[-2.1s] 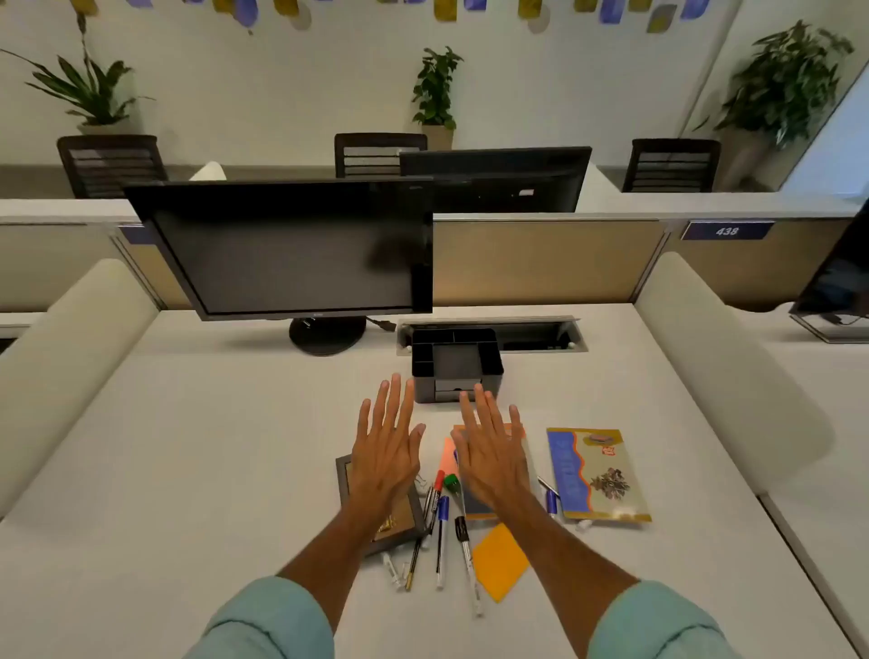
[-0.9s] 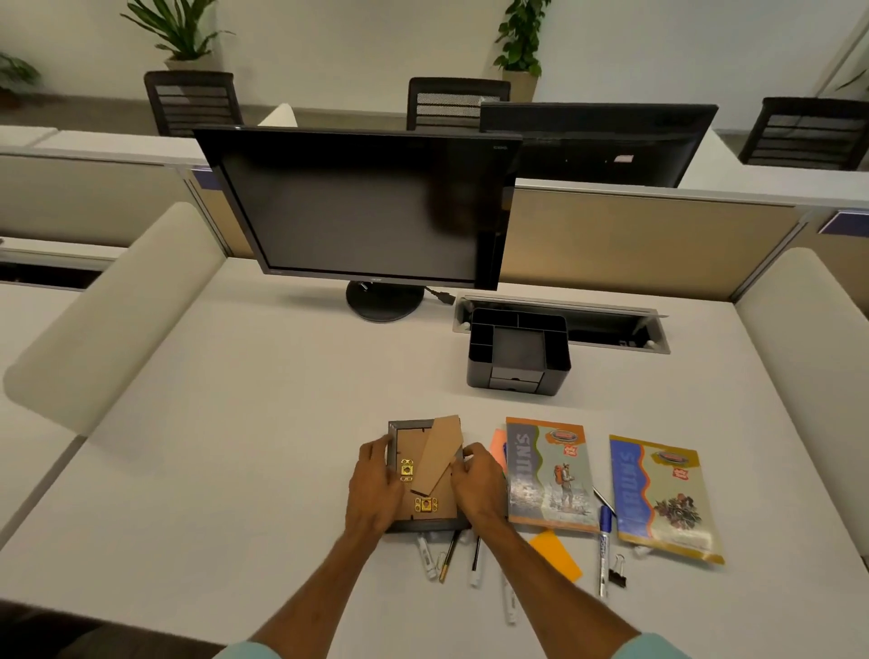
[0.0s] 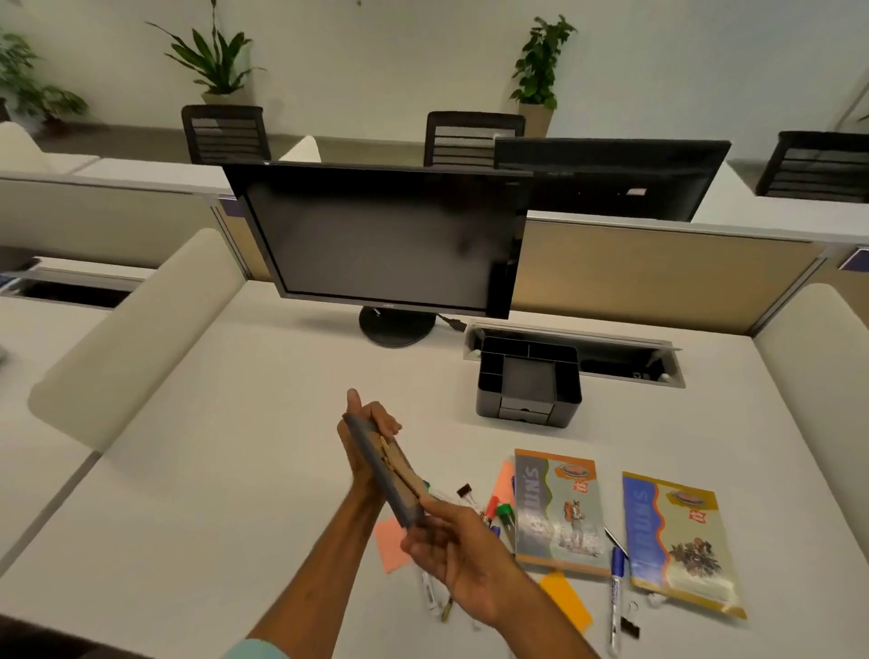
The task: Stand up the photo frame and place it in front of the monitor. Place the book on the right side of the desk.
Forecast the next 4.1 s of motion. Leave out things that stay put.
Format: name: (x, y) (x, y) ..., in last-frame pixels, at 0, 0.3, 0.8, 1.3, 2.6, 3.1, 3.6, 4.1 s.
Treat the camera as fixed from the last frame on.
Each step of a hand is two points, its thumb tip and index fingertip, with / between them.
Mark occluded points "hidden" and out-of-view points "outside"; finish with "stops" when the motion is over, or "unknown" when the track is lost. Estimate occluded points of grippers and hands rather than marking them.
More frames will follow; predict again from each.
dark photo frame: (383, 467) (386, 458) (378, 478) (383, 476) (408, 374) stops
left hand: (356, 395)/(393, 426) (372, 405)/(389, 427) (380, 440)/(386, 449) (336, 442)/(376, 450) (368, 341)/(400, 359) (370, 337)/(399, 350) (347, 365)/(363, 370) (419, 458)/(425, 453)
right hand: (417, 505)/(403, 522) (417, 484)/(429, 490) (405, 501)/(405, 486) (457, 453)/(454, 454) (451, 363)/(426, 372) (449, 355)/(426, 364) (450, 386)/(453, 388) (497, 488)/(494, 464)

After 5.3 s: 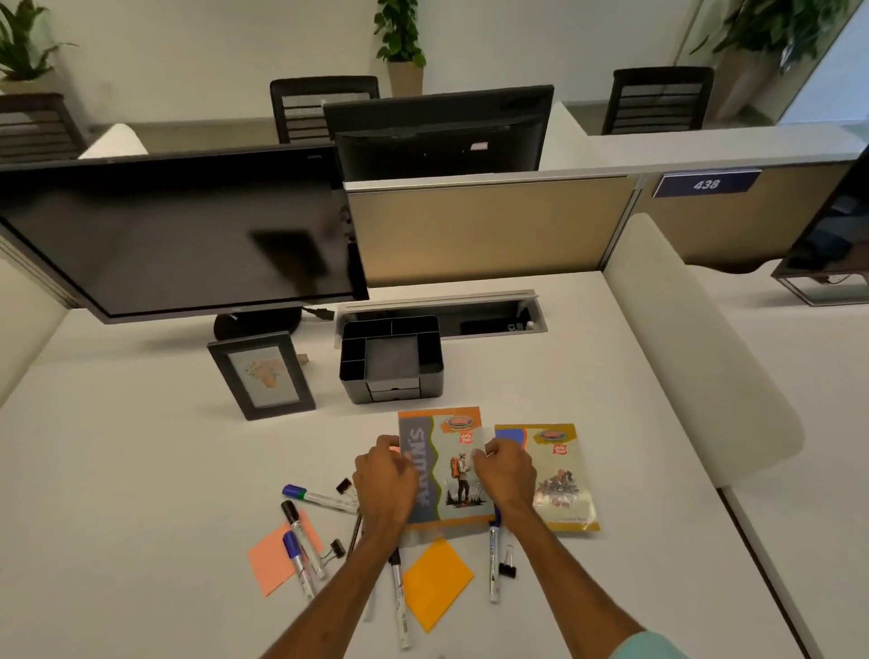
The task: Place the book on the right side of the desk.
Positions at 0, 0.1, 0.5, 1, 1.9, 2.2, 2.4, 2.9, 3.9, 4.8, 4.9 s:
orange and grey notebook: (445, 466) (457, 462) (531, 470) (543, 478) (536, 397) (538, 421) (534, 426) (532, 411) (514, 369) stops
left hand: (405, 457)/(400, 445) (418, 446)/(412, 440) (486, 454)/(487, 447) (515, 471)/(504, 458) (505, 394)/(499, 380) (497, 420)/(501, 404) (495, 426)/(497, 412) (496, 416)/(487, 407) (496, 387)/(480, 375) (477, 402)/(466, 385) (464, 408)/(459, 391)
right hand: (477, 451)/(482, 464) (490, 445)/(492, 455) (567, 455)/(574, 455) (581, 461)/(593, 464) (589, 406)/(589, 392) (582, 436)/(580, 422) (578, 447)/(574, 431) (576, 438)/(571, 429) (559, 381)/(555, 378) (552, 390)/(557, 384) (552, 397)/(558, 387)

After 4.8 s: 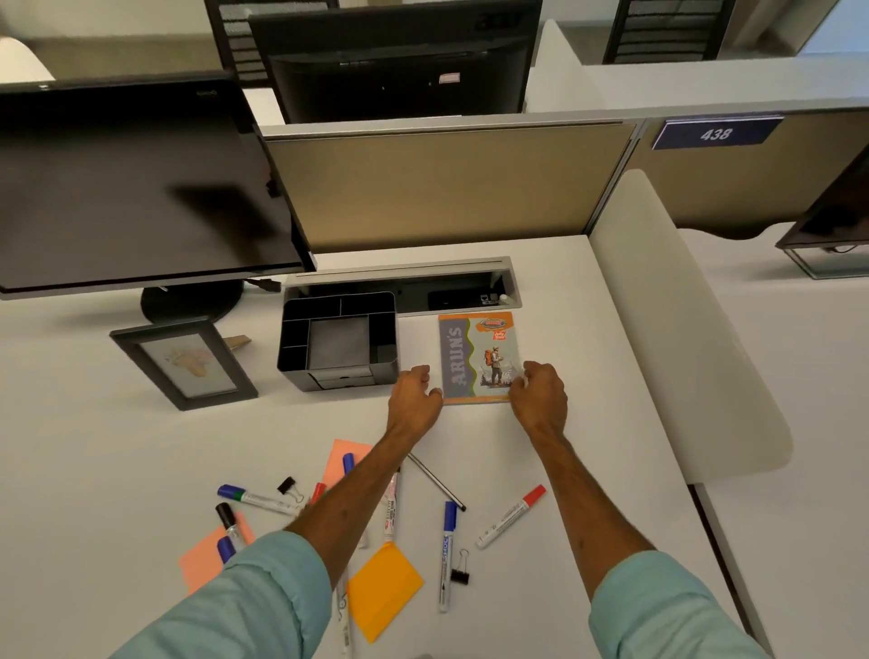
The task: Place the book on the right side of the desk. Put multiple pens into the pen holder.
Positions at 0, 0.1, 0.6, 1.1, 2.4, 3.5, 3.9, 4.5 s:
black-capped marker: (392, 503) (392, 503) (392, 503) (387, 483) (350, 365) (368, 328) stops
blue-capped marker: (447, 554) (447, 554) (447, 554) (447, 554) (447, 554) (447, 554) (446, 554) (423, 503)
left hand: (436, 392)/(425, 370) (420, 400)/(416, 379) (360, 471)/(367, 459) (405, 484)/(381, 482) (358, 427)/(348, 414) (378, 467)/(383, 451) (458, 522)/(429, 515) (428, 487)/(413, 479)
right hand: (519, 378)/(525, 371) (519, 388)/(526, 375) (466, 453)/(459, 443) (442, 461)/(434, 459) (371, 337)/(380, 330) (407, 334)/(410, 324) (456, 423)/(456, 417) (427, 442)/(431, 452)

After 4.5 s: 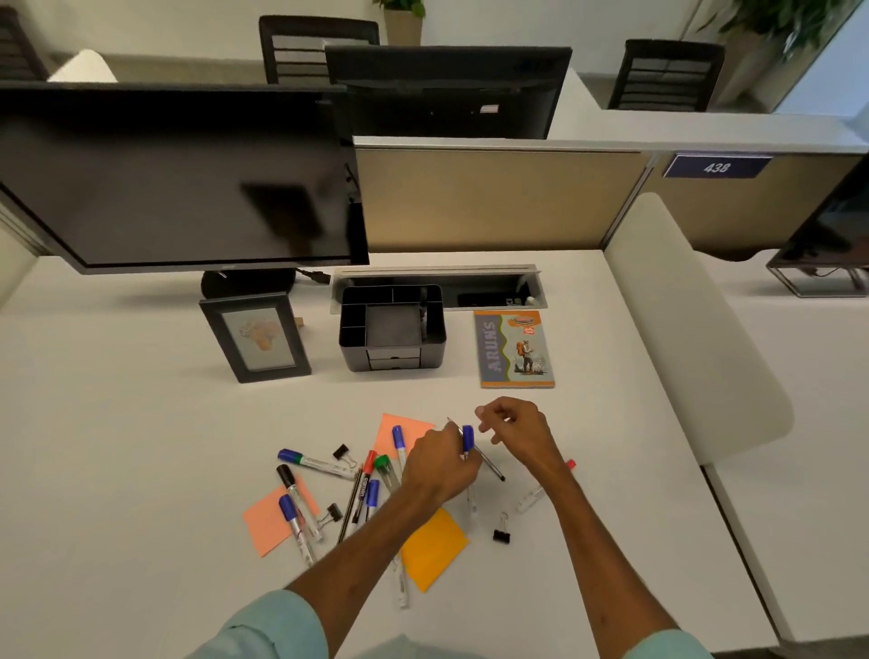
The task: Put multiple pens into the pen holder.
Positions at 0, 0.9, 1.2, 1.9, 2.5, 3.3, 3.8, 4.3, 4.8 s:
blue-capped marker: (470, 466) (441, 289) (426, 290) (452, 281) (429, 305) stops
left hand: (477, 450)/(461, 445) (421, 401)/(417, 383) (416, 399)/(418, 381) (407, 397)/(411, 380) (407, 403)/(410, 386) (409, 404)/(411, 388) (411, 406)/(413, 390) (404, 404)/(406, 388) (445, 424)/(454, 408)
right hand: (478, 409)/(480, 419) (445, 279)/(452, 274) (455, 276)/(456, 277) (453, 278)/(461, 270) (430, 304)/(436, 292) (432, 317)/(432, 308) (436, 302)/(442, 296) (433, 291)/(440, 283) (513, 328)/(513, 327)

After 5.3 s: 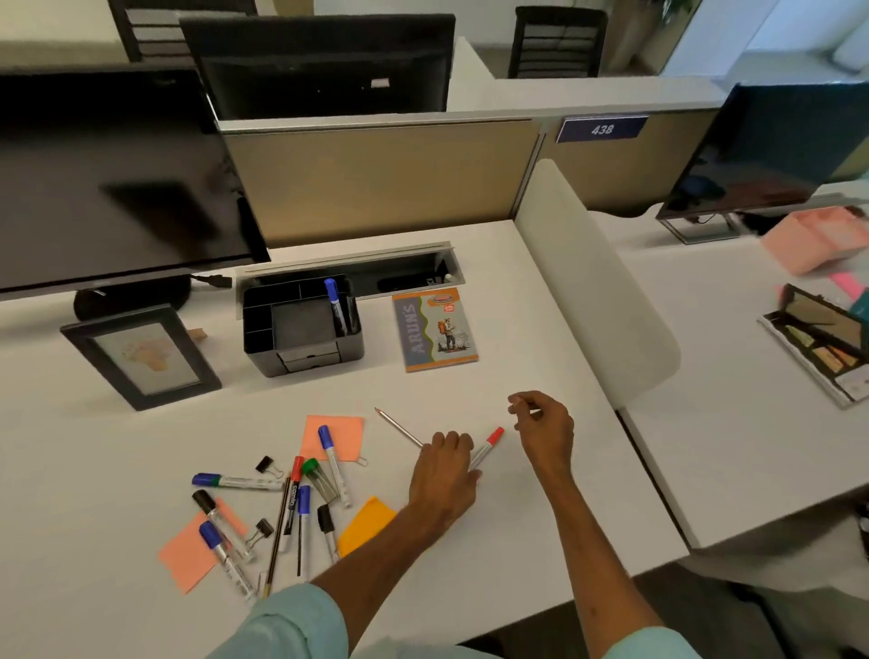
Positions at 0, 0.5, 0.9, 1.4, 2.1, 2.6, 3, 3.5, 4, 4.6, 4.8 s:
red-capped marker: (485, 450) (467, 424) (380, 379) (337, 302) stops
blue-capped marker: (334, 465) (334, 465) (334, 465) (334, 465) (334, 465) (325, 456) (319, 410) (356, 294) (345, 302) stops
left hand: (479, 471)/(471, 446) (452, 452)/(451, 436) (379, 413)/(374, 388) (287, 426)/(287, 397) (311, 456)/(328, 424) (307, 432)/(319, 426) (305, 396)/(311, 386) (312, 399)/(314, 373) (307, 418)/(314, 392) (303, 434)/(312, 406) (301, 454)/(307, 434)
right hand: (519, 403)/(511, 400) (491, 399)/(493, 401) (389, 359)/(395, 358) (338, 287)/(346, 289) (365, 311)/(362, 306) (358, 388)/(348, 387) (318, 406)/(323, 395) (360, 287)/(368, 279) (342, 298)/(352, 290) (361, 309)/(362, 304) (359, 352)/(356, 351)

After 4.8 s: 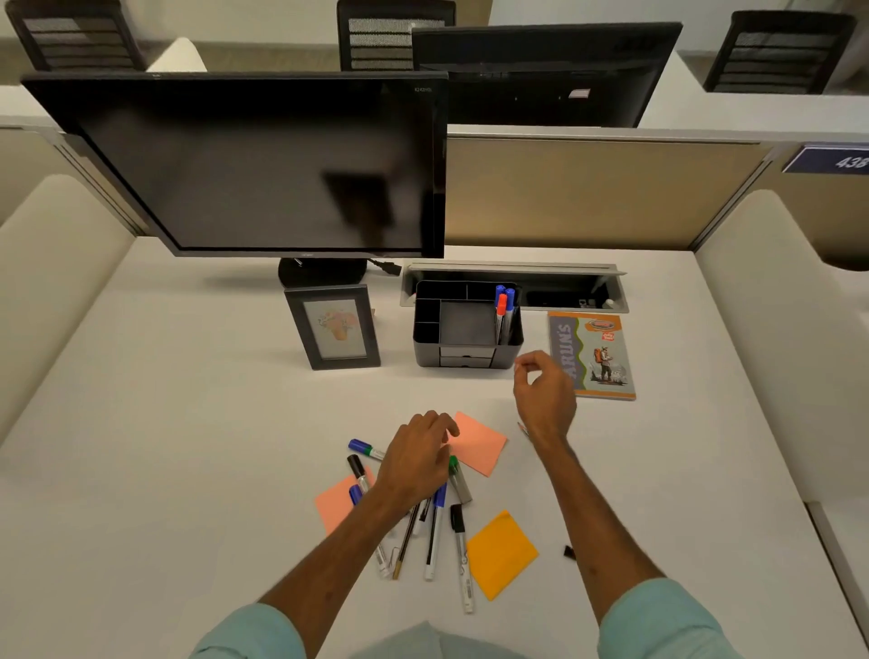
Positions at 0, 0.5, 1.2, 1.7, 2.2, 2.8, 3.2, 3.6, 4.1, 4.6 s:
black-capped marker: (463, 557) (461, 558) (473, 507) (504, 391) (514, 321) (512, 327) hidden hidden hidden hidden
red-capped marker: (422, 516) (422, 516) (422, 516) (422, 516) (422, 516) (422, 516) (422, 516) (442, 479) (457, 447) (521, 316)
left hand: (447, 450)/(455, 432) (468, 529)/(445, 527) (484, 494)/(467, 500) (493, 418)/(484, 394) (479, 415)/(479, 389) (434, 419)/(439, 397) (437, 463)/(429, 451) (447, 458)/(433, 459) (457, 414)/(448, 416) (477, 378)/(473, 356)
right hand: (521, 365)/(519, 363) (511, 435)/(506, 431) (499, 444)/(497, 451) (518, 366)/(525, 366) (518, 292)/(529, 290) (527, 322)/(534, 308) (518, 392)/(515, 379) (522, 420)/(521, 402) (458, 431)/(455, 417) (522, 317)/(529, 308)

